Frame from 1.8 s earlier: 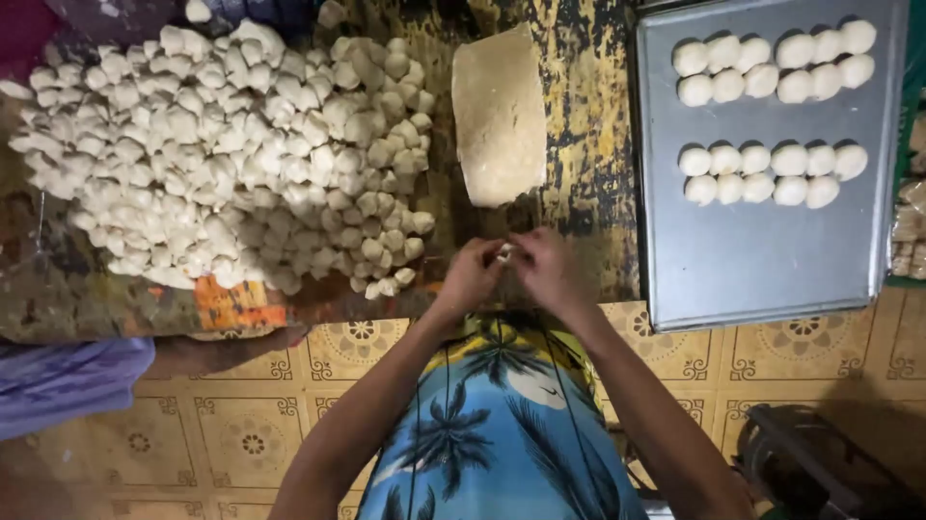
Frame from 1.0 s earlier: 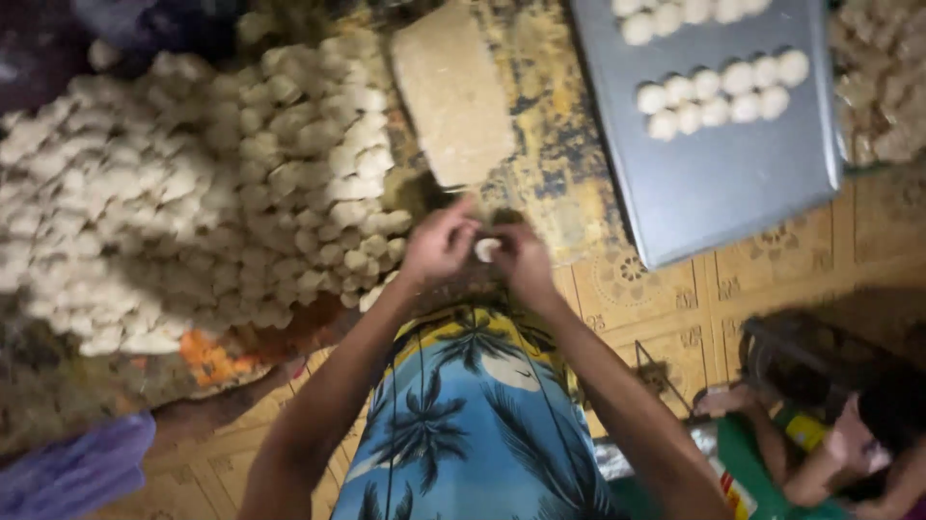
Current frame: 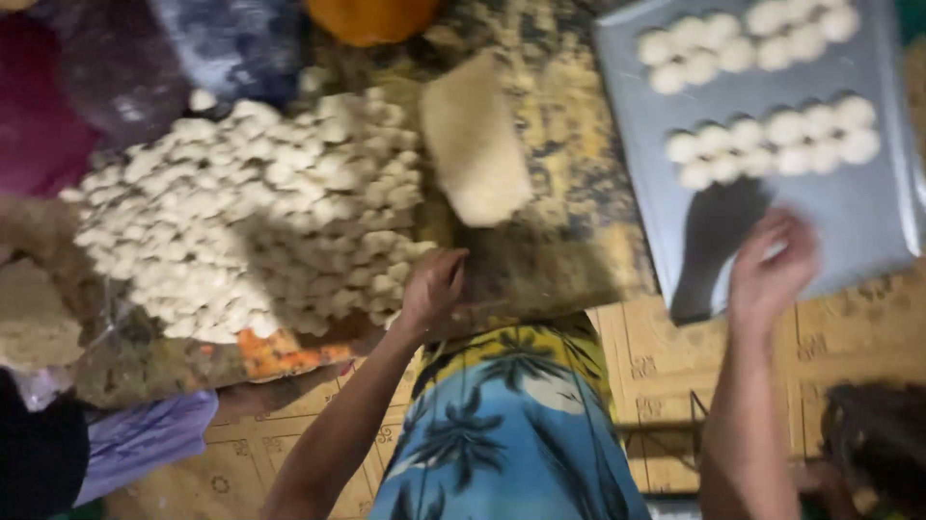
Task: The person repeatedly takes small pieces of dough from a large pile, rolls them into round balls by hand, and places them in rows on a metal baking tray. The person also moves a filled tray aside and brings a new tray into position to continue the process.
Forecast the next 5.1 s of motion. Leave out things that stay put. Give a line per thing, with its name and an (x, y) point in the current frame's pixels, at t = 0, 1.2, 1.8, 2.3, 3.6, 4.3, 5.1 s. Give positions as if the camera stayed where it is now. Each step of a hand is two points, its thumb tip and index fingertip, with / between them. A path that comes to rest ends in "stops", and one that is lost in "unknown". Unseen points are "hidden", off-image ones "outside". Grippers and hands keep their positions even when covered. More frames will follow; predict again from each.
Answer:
small white dough ball: hidden (459, 280) (465, 254) (480, 255) (494, 282) (695, 255) (674, 250)
small white dough ball: hidden hidden hidden hidden hidden (455, 276) (432, 315)
left hand: (463, 266)/(466, 249) (465, 297)/(457, 266) (476, 251)/(480, 246) (484, 266)/(485, 243) (492, 311)/(494, 278) (446, 280)/(435, 273) (445, 321)/(448, 304)
right hand: (770, 219)/(762, 214) (498, 227)/(504, 219) (466, 269)/(468, 259) (483, 265)/(480, 253) (493, 293)/(491, 282) (676, 255)/(682, 248) (499, 216)/(506, 205)

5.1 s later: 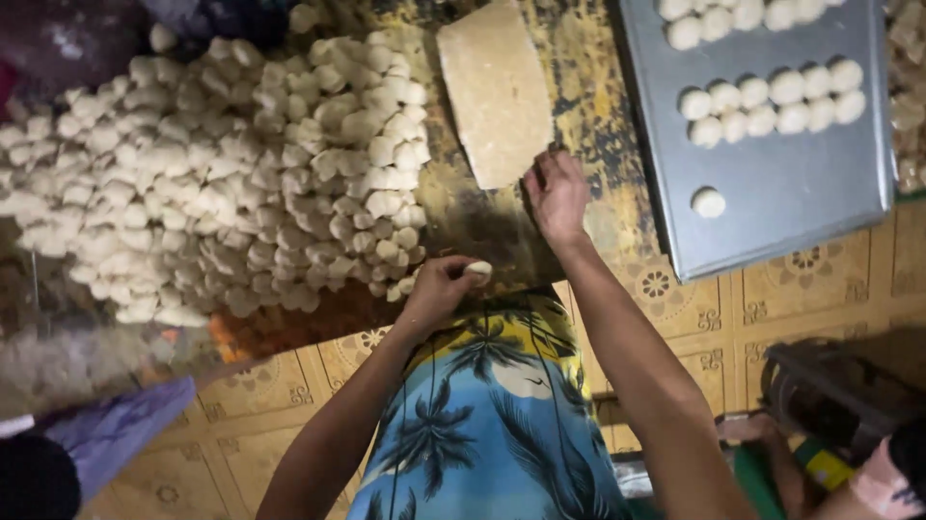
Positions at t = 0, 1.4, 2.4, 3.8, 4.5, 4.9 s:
small white dough ball: (477, 270) (509, 240) (526, 238) (716, 231) stops
small white dough ball: hidden hidden hidden (502, 275) (479, 251) (488, 234)
left hand: (485, 280)/(485, 263) (512, 242)/(509, 223) (538, 272)/(537, 226) (510, 277)/(510, 262) (481, 248)/(475, 238) (491, 237)/(486, 227)
right hand: (530, 173)/(539, 160) (511, 238)/(511, 223) (532, 249)/(530, 237) (539, 197)/(545, 184) (509, 181)/(518, 176) (510, 200)/(514, 201)

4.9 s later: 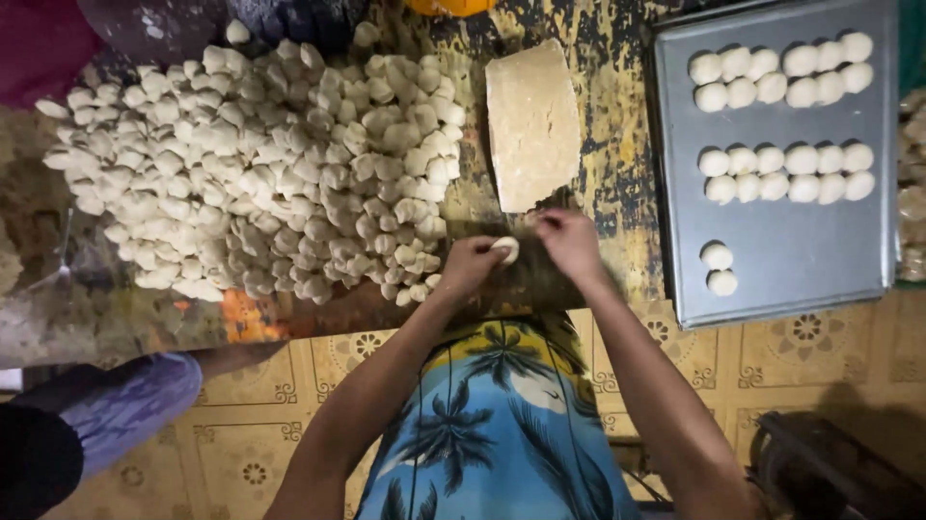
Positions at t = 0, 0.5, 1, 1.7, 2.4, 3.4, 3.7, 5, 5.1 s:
small white dough ball: (505, 250) (525, 245) (534, 238) (526, 269) (526, 273) (744, 254) stops
small white dough ball: hidden hidden hidden hidden hidden (481, 259) (477, 302) (516, 252) (523, 249)
left hand: (510, 251)/(505, 241) (521, 244)/(519, 231) (539, 238)/(544, 222) (525, 266)/(532, 254) (527, 260)/(539, 231) (487, 268)/(478, 250) (490, 301)/(486, 292) (521, 267)/(523, 243) (526, 264)/(526, 239)
right hand: (532, 219)/(535, 220) (536, 246)/(539, 229) (550, 250)/(554, 234) (533, 274)/(531, 259) (533, 270)/(539, 259) (619, 246)/(611, 247) (546, 193)/(554, 196) (521, 264)/(521, 247) (529, 255)/(526, 242)

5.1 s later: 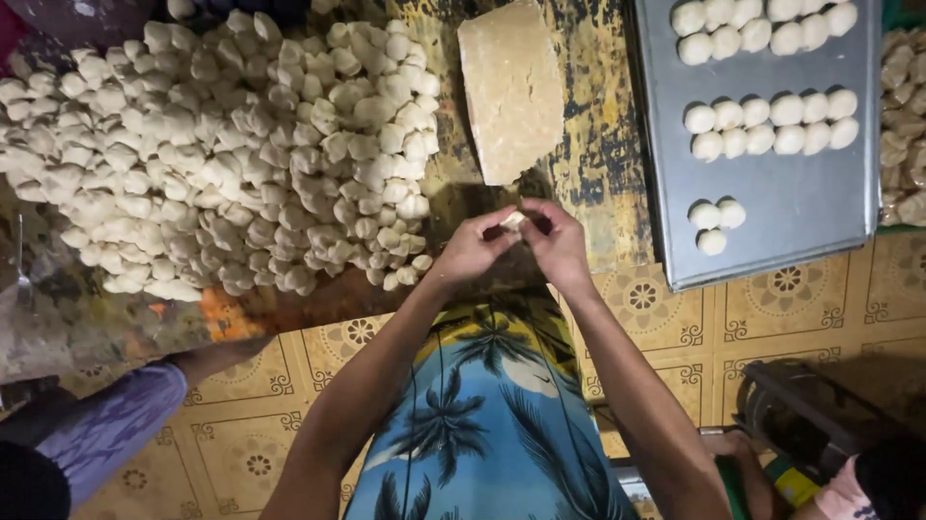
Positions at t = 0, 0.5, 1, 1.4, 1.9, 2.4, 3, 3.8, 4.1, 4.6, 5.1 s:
small white dough ball: (512, 221) (525, 245) (535, 238) (540, 246) (740, 232) stops
small white dough ball: hidden hidden hidden hidden hidden hidden (493, 239) (499, 205) (508, 225) (532, 223) (527, 247)
left hand: (516, 237)/(515, 211) (538, 239)/(541, 225) (549, 267)/(552, 222) (484, 220)/(488, 198) (447, 220)/(447, 211) (424, 210)/(416, 197) (506, 251)/(499, 236) (500, 212)/(499, 203) (514, 235)/(514, 214) (541, 223)/(540, 209) (527, 249)/(531, 240)
right hand: (520, 227)/(515, 214) (544, 245)/(542, 235) (543, 246)/(544, 233) (567, 250)/(571, 238) (742, 244)/(768, 231) (542, 201)/(551, 187) (519, 183)/(528, 188) (509, 238)/(501, 208) (517, 227)/(514, 210) (540, 239)/(537, 221) (535, 247)/(533, 238)

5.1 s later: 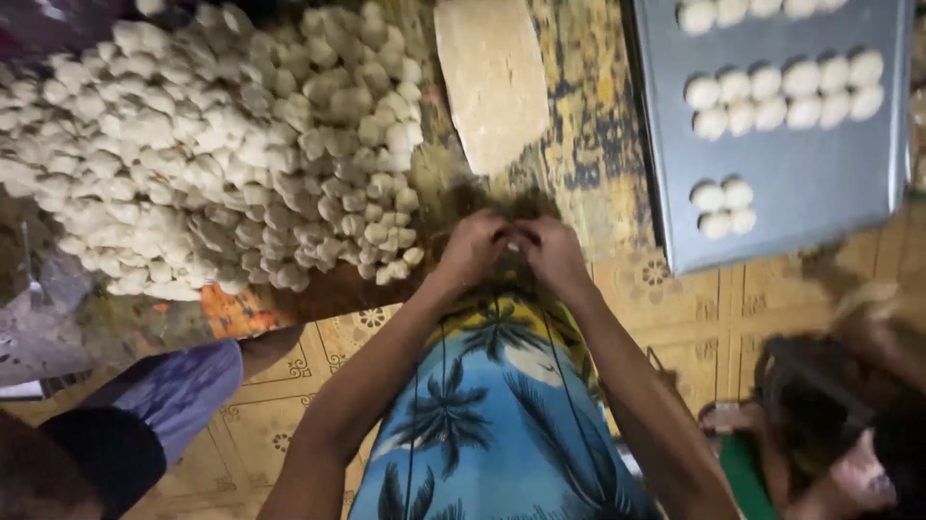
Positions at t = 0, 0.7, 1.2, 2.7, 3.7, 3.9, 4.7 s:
small white dough ball: (512, 243) (561, 230) (766, 183) (764, 195) stops
small white dough ball: hidden hidden (480, 225) (510, 214) (530, 231) (527, 238) (645, 243)
left hand: (509, 247)/(513, 237) (453, 272)/(449, 252) (488, 237)/(483, 220) (512, 223)/(510, 207) (525, 237)/(532, 232) (527, 246)/(527, 239) (435, 222)/(434, 208)
right hand: (516, 245)/(516, 235) (579, 244)/(585, 230) (782, 210)/(784, 196) (519, 224)/(517, 199) (535, 245)/(529, 233) (535, 242)/(535, 232) (659, 243)/(667, 231)

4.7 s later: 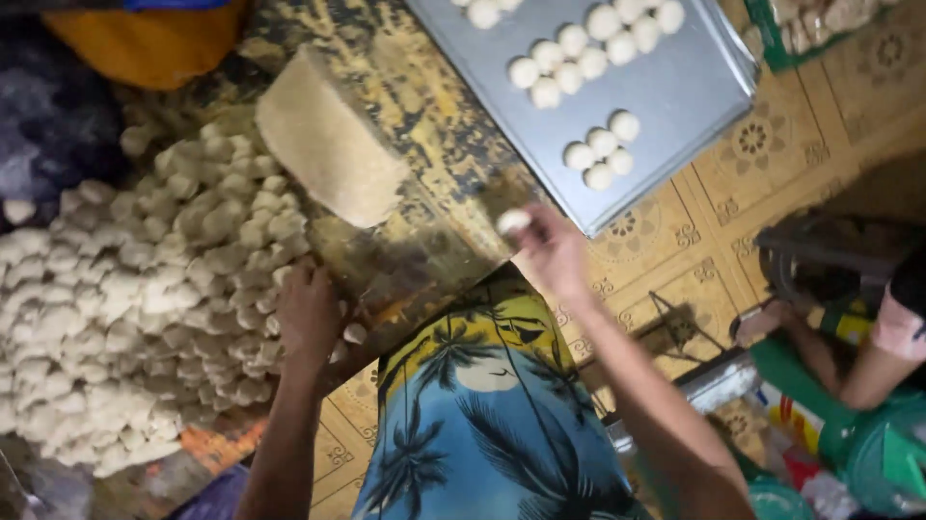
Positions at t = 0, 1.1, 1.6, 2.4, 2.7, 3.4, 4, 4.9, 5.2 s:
small white dough ball: (514, 222) (632, 153) stops
small white dough ball: hidden (351, 321) (383, 268) (375, 270) (378, 260) (430, 270) (444, 257) (605, 119) (605, 119)
left hand: (329, 286)/(322, 273) (360, 330)/(356, 316) (379, 271)/(373, 261) (382, 283)/(373, 259) (382, 267)/(374, 249) (432, 266)/(429, 247) (428, 311)/(431, 297) (332, 353)/(330, 338) (342, 353)/(339, 331)
right hand: (508, 223)/(512, 208) (375, 185)/(384, 183) (390, 192)/(399, 191) (380, 274)/(368, 260) (385, 271)/(372, 253) (430, 263)/(427, 255) (447, 262)/(449, 246) (479, 214)/(477, 204) (363, 243)/(361, 230)

